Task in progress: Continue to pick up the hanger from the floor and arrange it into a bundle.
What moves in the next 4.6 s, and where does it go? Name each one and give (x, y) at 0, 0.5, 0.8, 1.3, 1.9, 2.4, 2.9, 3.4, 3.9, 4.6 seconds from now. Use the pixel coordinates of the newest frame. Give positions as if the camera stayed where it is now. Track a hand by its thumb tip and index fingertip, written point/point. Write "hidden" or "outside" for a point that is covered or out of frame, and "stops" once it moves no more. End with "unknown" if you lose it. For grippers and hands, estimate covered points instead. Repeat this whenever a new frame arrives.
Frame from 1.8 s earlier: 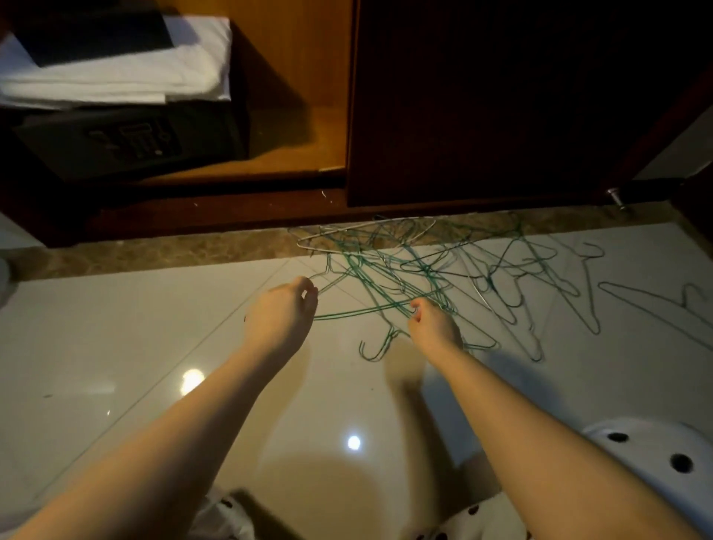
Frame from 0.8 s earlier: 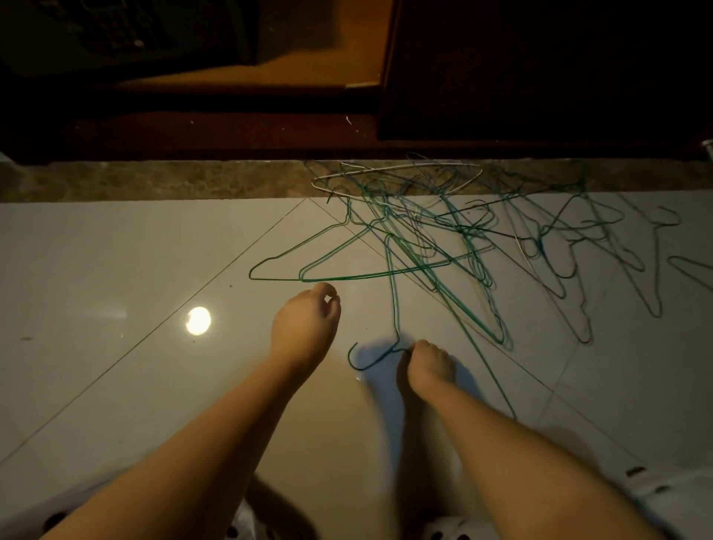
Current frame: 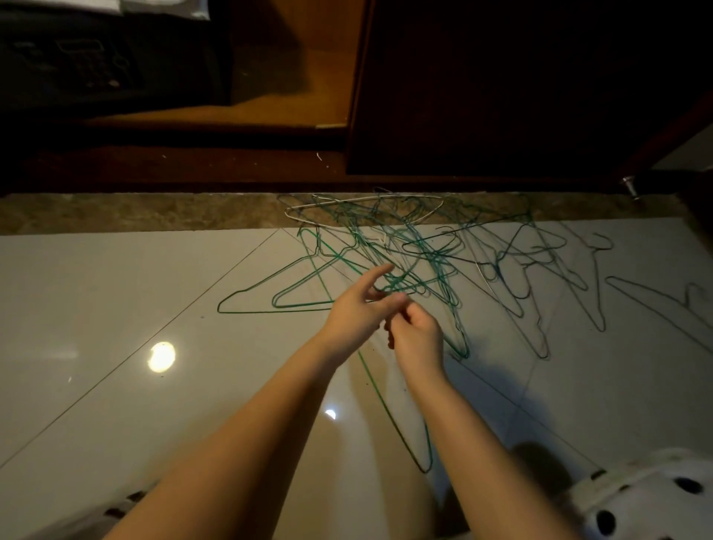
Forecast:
bundle of green wire hangers: (384, 351) (375, 321) (349, 309) (333, 318) (317, 329) (331, 334) (333, 336) (337, 319) (362, 323) (345, 331)
green wire hanger: hidden hidden (413, 278) (396, 308) (393, 331) (397, 328) (398, 329) (401, 318) (377, 321) hidden
left hand: (405, 293)/(399, 267) (390, 274)/(394, 266) (358, 276)/(363, 272) (322, 274)/(338, 272) (312, 286)/(324, 285) (338, 299)/(333, 288) (325, 290)/(336, 290) (337, 271)/(344, 270) (362, 262)/(364, 245) (366, 262)/(376, 247)
right hand: (392, 308)/(377, 307) (394, 289)/(385, 286) (429, 312)/(435, 296) (401, 331)/(409, 316) (415, 326)/(427, 316) (423, 316)/(426, 318) (433, 315)/(436, 321) (420, 307)/(419, 312) (375, 285)/(371, 288) (352, 301)/(350, 311)

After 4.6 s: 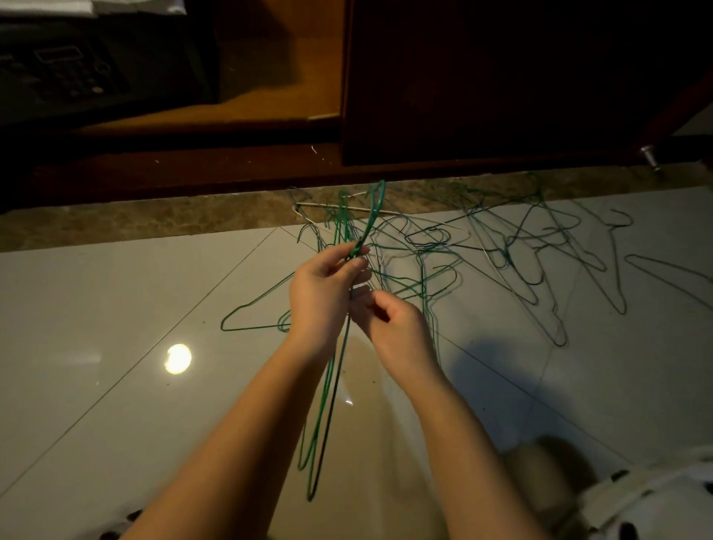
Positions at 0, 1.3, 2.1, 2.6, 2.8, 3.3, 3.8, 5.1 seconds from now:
bundle of green wire hangers: (340, 334) (322, 337) (338, 320) (332, 320) (321, 323) (327, 325) (324, 325) (330, 321)
green wire hanger: hidden (420, 329) (353, 317) hidden hidden hidden hidden hidden
green wire hanger: hidden hidden hidden hidden (402, 283) (407, 293) (331, 329) hidden
left hand: (358, 259)/(368, 244) (327, 285)/(336, 282) (331, 261)/(339, 258) (340, 274)/(347, 254) (325, 279)/(328, 260) (334, 290)/(328, 257) (326, 274)/(329, 254) (320, 267)/(333, 254)
right hand: (346, 302)/(343, 313) (448, 313)/(447, 317) (342, 274)/(340, 270) (354, 283)/(343, 283) (400, 293)/(400, 288) (426, 314)/(427, 305) (323, 272)/(321, 274) (330, 257)/(324, 250)

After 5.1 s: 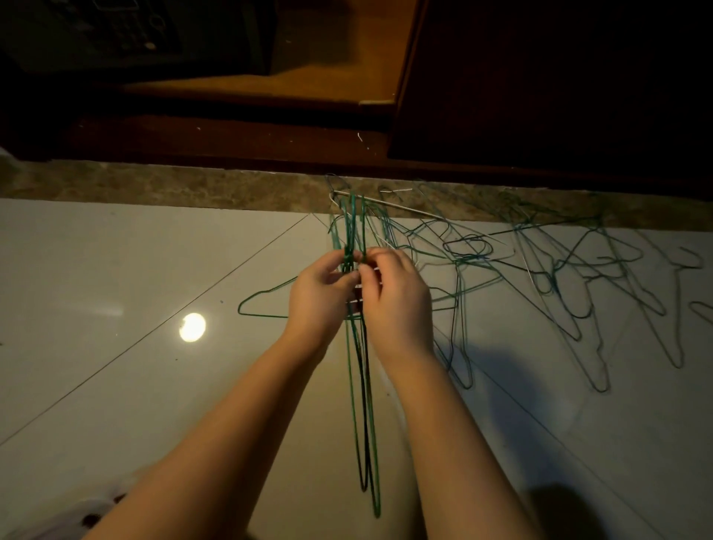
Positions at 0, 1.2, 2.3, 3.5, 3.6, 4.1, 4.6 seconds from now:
bundle of green wire hangers: (356, 328) (341, 334) (348, 330) (356, 299) (341, 280) (299, 253) (227, 267)
green wire hanger: hidden (434, 299) (481, 320) (394, 296) (370, 287) (319, 269) hidden
left hand: (355, 267)/(372, 255) (346, 293)/(353, 280) (351, 287)/(359, 276) (352, 247)/(360, 238) (339, 230)/(344, 221) (296, 207)/(300, 189) (240, 229)/(250, 215)
right hand: (368, 258)/(362, 249) (458, 321)/(452, 322) (509, 380)/(501, 372) (399, 318)/(395, 321) (372, 308)/(366, 313) (331, 281)/(323, 279) (358, 268)/(365, 252)

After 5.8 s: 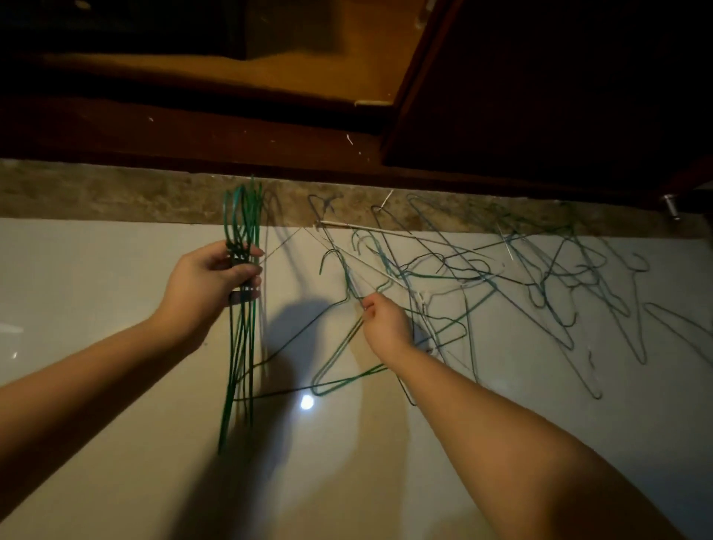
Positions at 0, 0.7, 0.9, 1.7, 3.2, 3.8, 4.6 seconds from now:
bundle of green wire hangers: (242, 312) (230, 353) (201, 379) (202, 400) (284, 422) (271, 417) (225, 409)
dark wire hanger: (373, 301) (364, 318) (359, 326) (400, 384) (308, 432) (287, 448) hidden
green wire hanger: (351, 349) (351, 349) (351, 349) (351, 349) (351, 349) (351, 349) (347, 408)
left hand: (256, 266)/(265, 252) (237, 283)/(252, 272) (201, 301)/(210, 288) (204, 323)/(217, 312) (305, 350)/(322, 335) (291, 357)/(299, 336) (244, 344)/(251, 330)
right hand: (373, 308)/(363, 304) (367, 323)/(358, 317) (385, 362)/(377, 357) (380, 348)/(384, 325) (323, 338)/(317, 314) (308, 335)/(297, 327) (361, 342)/(357, 343)

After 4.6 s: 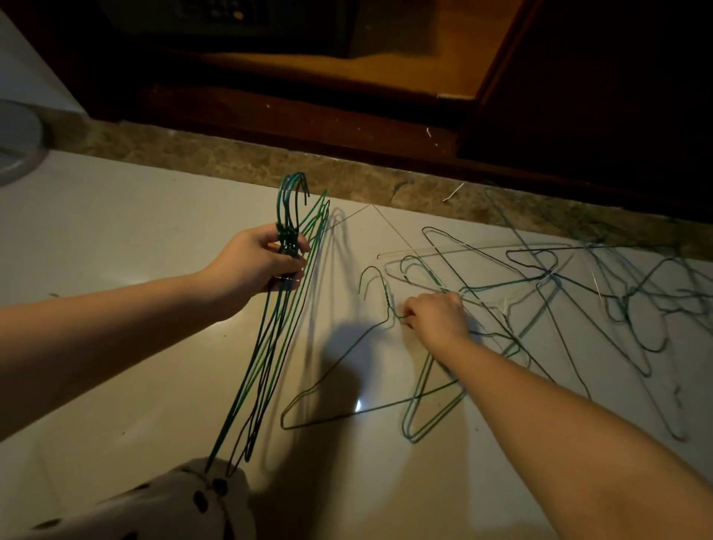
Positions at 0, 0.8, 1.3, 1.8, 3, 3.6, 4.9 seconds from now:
bundle of green wire hangers: (281, 306) (233, 265) (300, 313) (312, 310) (309, 315) (279, 286) (248, 273)
green wire hanger: (384, 367) (381, 272) (318, 319) (322, 318) hidden hidden hidden
teal wire hanger: (468, 345) (468, 345) (468, 345) (468, 345) (457, 365) (413, 319) (443, 262)
left hand: (304, 261)/(311, 248) (247, 207)/(251, 193) (318, 249)/(326, 231) (335, 252)/(338, 233) (332, 252)/(338, 240) (291, 231)/(295, 217) (265, 217)/(271, 204)
right hand: (408, 311)/(404, 313) (371, 219)/(373, 225) (321, 268)/(317, 277) (325, 274)/(323, 263) (411, 364)/(408, 348) (399, 270)/(401, 277) (442, 206)/(437, 240)

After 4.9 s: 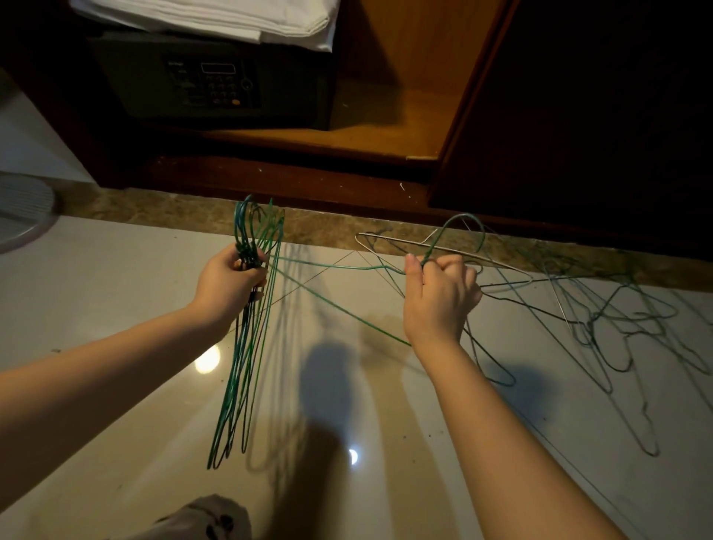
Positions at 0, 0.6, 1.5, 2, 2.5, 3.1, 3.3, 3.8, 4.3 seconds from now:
bundle of green wire hangers: (247, 317) (238, 311) (310, 351) (314, 343) (307, 350) (278, 357) (276, 351) (264, 353) (259, 351)
teal wire hanger: (412, 298) (419, 279) (315, 357) hidden hidden hidden hidden hidden hidden
dark wire hanger: (485, 345) (485, 345) (485, 345) (485, 345) (440, 305) (403, 331) (399, 331) (326, 370) (338, 359)
left hand: (262, 268)/(267, 257) (250, 262)/(252, 250) (315, 298)/(323, 283) (338, 302)/(345, 283) (336, 305)/(338, 292) (302, 301)/(303, 289) (299, 299)/(300, 287) (285, 296)/(286, 282) (275, 293)/(275, 280)
right hand: (412, 252)/(412, 279) (435, 265)/(428, 265) (326, 292)/(327, 278) (339, 290)/(336, 277) (460, 377)/(465, 361) (423, 374)/(421, 359) (417, 368)/(415, 357) (395, 385)/(395, 368) (405, 375)/(405, 380)

